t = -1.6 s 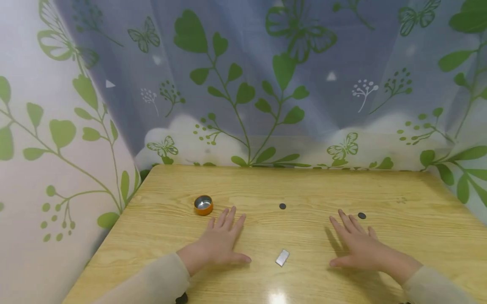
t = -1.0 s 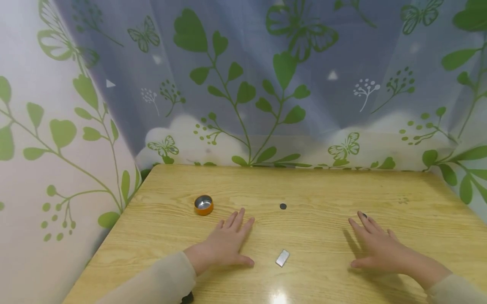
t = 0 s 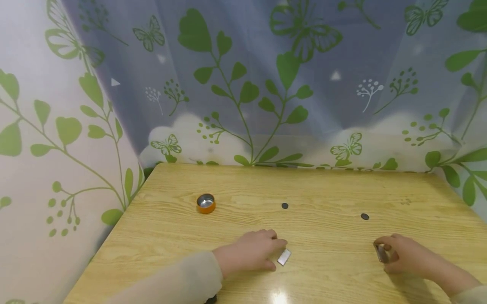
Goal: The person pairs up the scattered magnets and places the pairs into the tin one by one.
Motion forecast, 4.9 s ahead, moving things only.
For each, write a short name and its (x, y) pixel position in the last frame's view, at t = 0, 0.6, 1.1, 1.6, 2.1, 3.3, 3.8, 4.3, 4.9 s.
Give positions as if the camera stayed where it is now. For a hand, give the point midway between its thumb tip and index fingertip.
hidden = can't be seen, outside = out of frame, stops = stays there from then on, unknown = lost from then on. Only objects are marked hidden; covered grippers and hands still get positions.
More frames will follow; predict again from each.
silver rectangular magnet: (284, 257) (288, 259) (295, 260) (302, 261) (309, 261) (327, 266) hidden hidden (338, 265)
silver rectangular magnet: (382, 253) (381, 254) (373, 262) (370, 264) (362, 264) (351, 264) (344, 265) stops
left hand: (279, 250) (285, 257) (292, 257) (298, 259) (306, 258) (321, 264) (331, 267) (336, 265) (335, 263)
right hand: (371, 250) (372, 251) (367, 258) (362, 261) (356, 262) (346, 262) (336, 263) stops

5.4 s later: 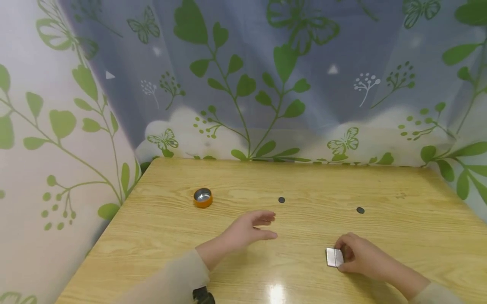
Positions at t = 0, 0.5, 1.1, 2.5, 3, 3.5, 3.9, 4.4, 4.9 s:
silver rectangular magnet: (331, 257) (331, 254) (333, 254) (277, 218) (258, 211) (242, 201) (232, 196) (215, 189) (206, 193)
silver rectangular magnet: (339, 258) (339, 255) (341, 256) (283, 220) (264, 212) (248, 203) (237, 198) (220, 190) (210, 193)
left hand: (275, 220) (205, 194) stops
right hand: (331, 255) (331, 252) (334, 246) (284, 212) (267, 205) (251, 197) (240, 192) (225, 184) (214, 187)

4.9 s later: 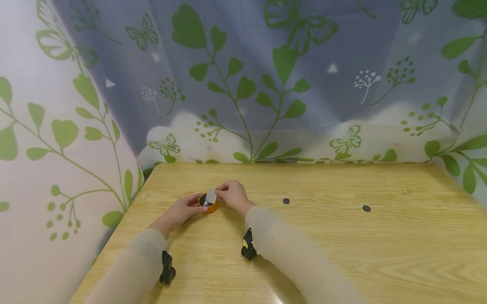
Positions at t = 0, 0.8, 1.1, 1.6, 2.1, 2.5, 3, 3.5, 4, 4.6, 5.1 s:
black round magnet: (286, 201) (286, 201) (286, 201) (286, 201) (286, 201) (286, 201) (286, 201) (286, 201) (287, 201) (293, 201) (303, 203)
black round magnet: (367, 208) (367, 208) (367, 208) (367, 208) (367, 208) (367, 208) (367, 208) (355, 204) (347, 203) (335, 203) (329, 203)
left hand: (208, 197) (209, 198) (209, 198) (211, 194) (228, 189) (254, 189) (276, 198) (284, 199) (286, 199) (291, 199) (301, 202)
right hand: (217, 190) (218, 202) (238, 190) (288, 195) (326, 196) (358, 197) (362, 203) (351, 202) (343, 201) (333, 202) (327, 201)

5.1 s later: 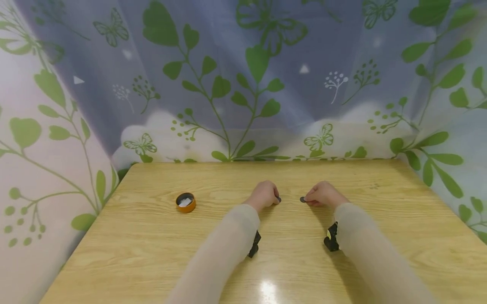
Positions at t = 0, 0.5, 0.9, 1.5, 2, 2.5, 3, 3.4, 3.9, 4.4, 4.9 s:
black round magnet: (279, 199) (286, 200) (295, 201) (299, 199) (301, 199) (300, 200) (301, 200) (299, 198) (283, 194) (259, 192) (236, 193)
black round magnet: (303, 199) (301, 200) (301, 200) (301, 199) (301, 198) (301, 199) (301, 199) (299, 197) (283, 193) (259, 191) (236, 192)
left hand: (277, 198) (284, 199) (292, 200) (296, 198) (280, 196) (214, 183) (189, 191) (191, 196) stops
right hand: (302, 198) (300, 197) (300, 197) (300, 196) (300, 196) (298, 199) (298, 199) (296, 197) (280, 194) (258, 192) (235, 192)

